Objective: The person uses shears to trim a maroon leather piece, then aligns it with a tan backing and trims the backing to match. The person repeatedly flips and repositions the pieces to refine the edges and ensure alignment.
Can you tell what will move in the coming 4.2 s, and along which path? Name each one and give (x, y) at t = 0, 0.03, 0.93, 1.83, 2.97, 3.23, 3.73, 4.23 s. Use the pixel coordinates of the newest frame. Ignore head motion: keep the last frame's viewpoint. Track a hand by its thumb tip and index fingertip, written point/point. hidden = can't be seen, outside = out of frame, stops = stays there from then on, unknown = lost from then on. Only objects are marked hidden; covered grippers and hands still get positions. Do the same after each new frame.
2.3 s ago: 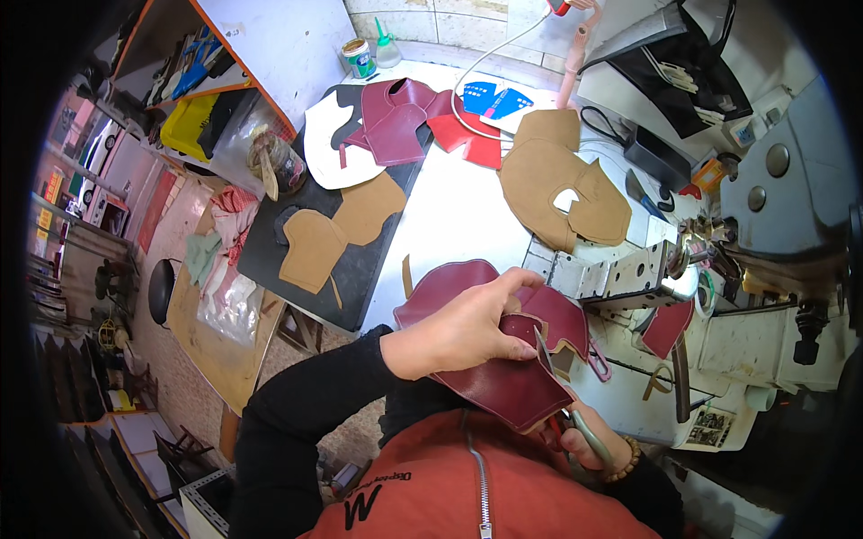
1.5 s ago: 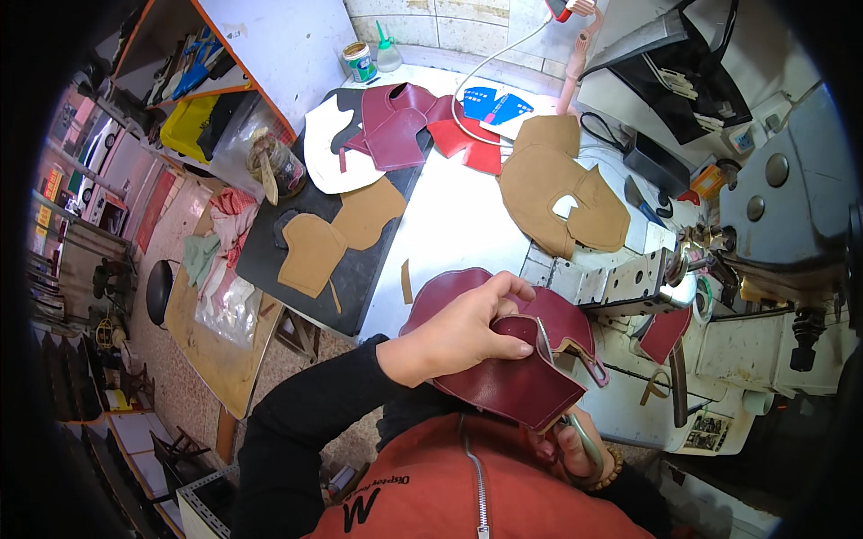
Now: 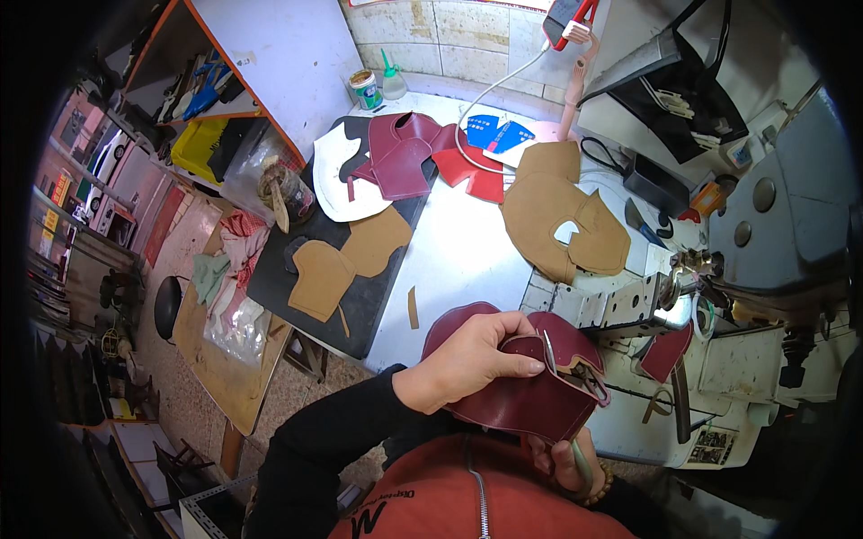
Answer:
maroon leather piece with tan backing: (515, 377) (515, 377) (499, 375) (453, 349) (464, 328) stops
large shears with orange and grey handles: (566, 424) (566, 424) (561, 415) (528, 354) (513, 415) (511, 413) (512, 415) (515, 422)
left hand: (542, 368)/(540, 351) (543, 367)/(541, 351) (523, 367)/(527, 366) (431, 398)/(428, 371) (448, 364)/(440, 338) stops
right hand: (562, 443)/(538, 446) (562, 443)/(539, 445) (554, 453)/(541, 419) (488, 385)/(503, 341) (515, 433)/(487, 417) (516, 428)/(483, 417) (510, 432)/(492, 426) (512, 437)/(495, 433)

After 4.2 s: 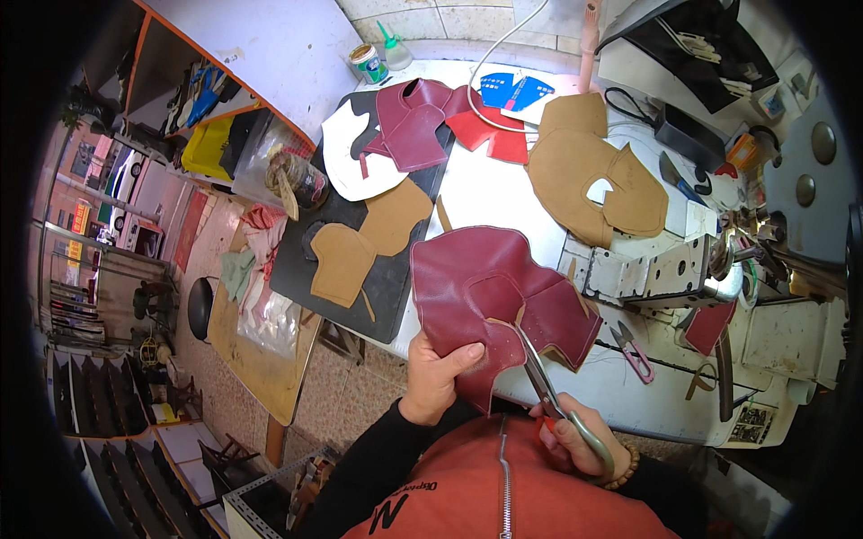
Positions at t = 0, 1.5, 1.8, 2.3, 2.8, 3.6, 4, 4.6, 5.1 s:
maroon leather piece with tan backing: (494, 302) (510, 312) (512, 314) (512, 317) (507, 313) (529, 313) (481, 267) (496, 294) (506, 281)
large shears with orange and grey handles: (553, 404) (555, 410) (554, 411) (552, 412) (540, 407) (565, 415) (604, 378) (565, 358) (564, 357)
left hand: (478, 348)/(466, 311) (474, 364)/(475, 306) (476, 365)/(477, 309) (476, 365)/(475, 304) (502, 395)/(465, 330) (470, 344)/(485, 322) (498, 325)/(506, 299) (521, 377)/(534, 351) (503, 319)/(513, 308)
right hand: (549, 423)/(532, 416) (551, 441)/(545, 427) (553, 439)/(543, 430) (552, 434)/(536, 432) (531, 426)/(523, 422) (541, 452)/(552, 405) (587, 427)/(596, 346) (579, 349)/(548, 338) (578, 346)/(544, 332)

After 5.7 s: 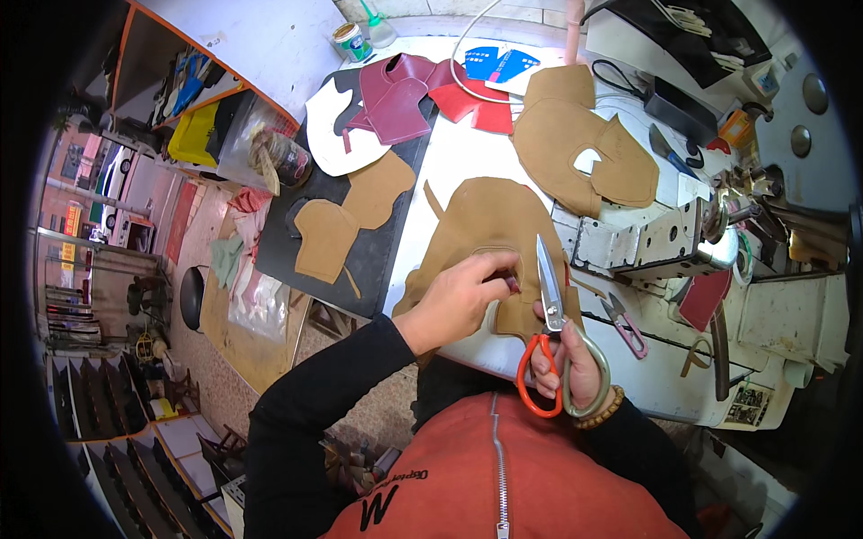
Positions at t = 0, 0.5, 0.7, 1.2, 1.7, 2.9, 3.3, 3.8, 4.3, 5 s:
maroon leather piece with tan backing: (488, 253) (487, 268) (488, 295) (494, 299) (494, 301) (493, 301) (494, 300) (493, 300) stops
large shears with orange and grey handles: (556, 331) (559, 320) (566, 310) (555, 388) (556, 393) (545, 393) (543, 393) (572, 397) (580, 393) (678, 344)
left hand: (494, 298)/(504, 289) (493, 317)/(502, 310) (511, 330)/(509, 322) (503, 300)/(498, 302) (508, 293)/(507, 300) (518, 300)/(514, 300) (521, 308)/(518, 309) (514, 357)/(492, 306) (474, 313)/(482, 286) (502, 380)/(493, 346)
right hand: (572, 318)/(534, 305) (560, 316)/(538, 315) (559, 307)/(545, 314) (562, 380)/(535, 389) (562, 381)/(532, 400) (570, 368)/(514, 390) (562, 370)/(516, 393) (582, 391)/(552, 397) (578, 395)/(558, 393) (664, 360)/(694, 327)

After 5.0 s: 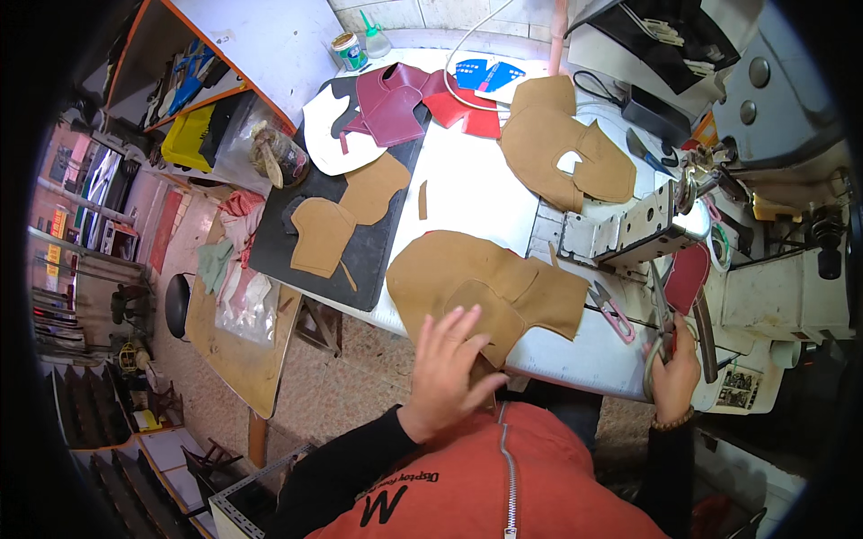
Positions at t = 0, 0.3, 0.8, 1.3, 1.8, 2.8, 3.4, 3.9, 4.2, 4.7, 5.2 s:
large shears with orange and grey handles: (663, 329) (677, 303) (673, 309) stops
left hand: (496, 368)/(487, 333) (497, 344)/(506, 314) (492, 346)/(506, 323) (479, 315)/(486, 298) (479, 308)/(485, 295) (495, 349)/(502, 331) (490, 373)/(498, 345) (461, 343)/(454, 333) (448, 378)/(437, 371) (460, 373)/(454, 348) (423, 372)/(428, 362)
right hand: (651, 348)/(678, 314) (671, 327)/(691, 289) (585, 348)/(589, 320) (513, 322)/(515, 303) (511, 310)/(517, 300) (518, 304)/(518, 294) (520, 334)/(509, 315) (523, 335)/(509, 313) (523, 338)/(510, 314) (500, 361)/(490, 325) (510, 337)/(505, 320)

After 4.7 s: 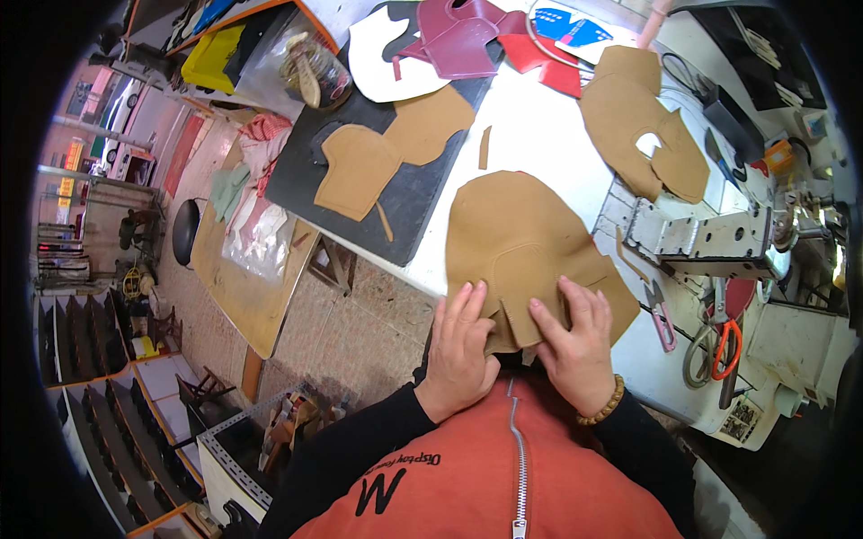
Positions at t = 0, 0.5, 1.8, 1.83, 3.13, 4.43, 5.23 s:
maroon leather piece with tan backing: (523, 261) (523, 260) (526, 260) (528, 259) (556, 225) (516, 234) (526, 239)
left hand: (489, 348)/(490, 321) (452, 343)/(460, 334) (542, 351)/(551, 306) (545, 351)/(554, 303) (459, 262)/(463, 238) (506, 318)/(510, 269) (576, 324)/(598, 301)
right hand: (536, 343)/(537, 304) (555, 320)/(553, 301) (577, 337)/(579, 312) (578, 336)/(579, 313) (622, 338)/(647, 294) (539, 334)/(560, 277) (703, 362)/(729, 326)

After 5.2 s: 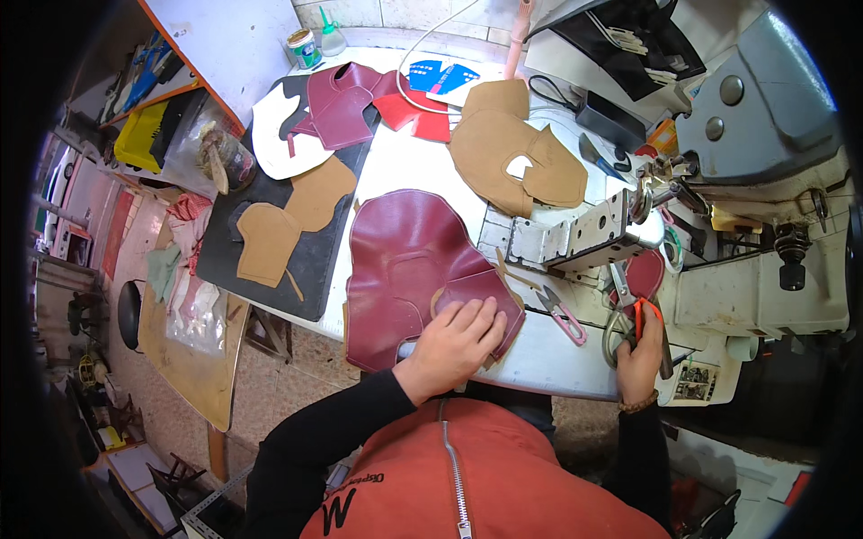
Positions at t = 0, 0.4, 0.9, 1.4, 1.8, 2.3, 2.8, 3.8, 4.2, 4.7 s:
maroon leather piece with tan backing: (421, 276) (421, 276) (417, 279) (407, 270) (401, 266) (399, 263) (416, 274) (409, 258) (422, 246) (448, 248)
large shears with orange and grey handles: (627, 307) (638, 332) (588, 322) (590, 303) (590, 303) (590, 303) (588, 306) (594, 323) (550, 355) (536, 353)
left hand: (482, 341)/(497, 316) (474, 348)/(488, 318) (477, 350)/(483, 330) (454, 307)/(472, 278) (490, 285)/(481, 238) (493, 283)/(489, 238) (430, 267)/(437, 231) (443, 308)/(449, 282) (421, 255)/(424, 252) (414, 257)/(419, 247)
right hand: (630, 344)/(645, 305) (626, 354)/(656, 317) (589, 342)/(600, 306) (479, 357)/(467, 329) (484, 353)/(489, 343) (488, 363)/(490, 354) (592, 358)/(600, 326) (588, 357)/(611, 304) (523, 379)/(554, 322) (503, 392)/(510, 332)

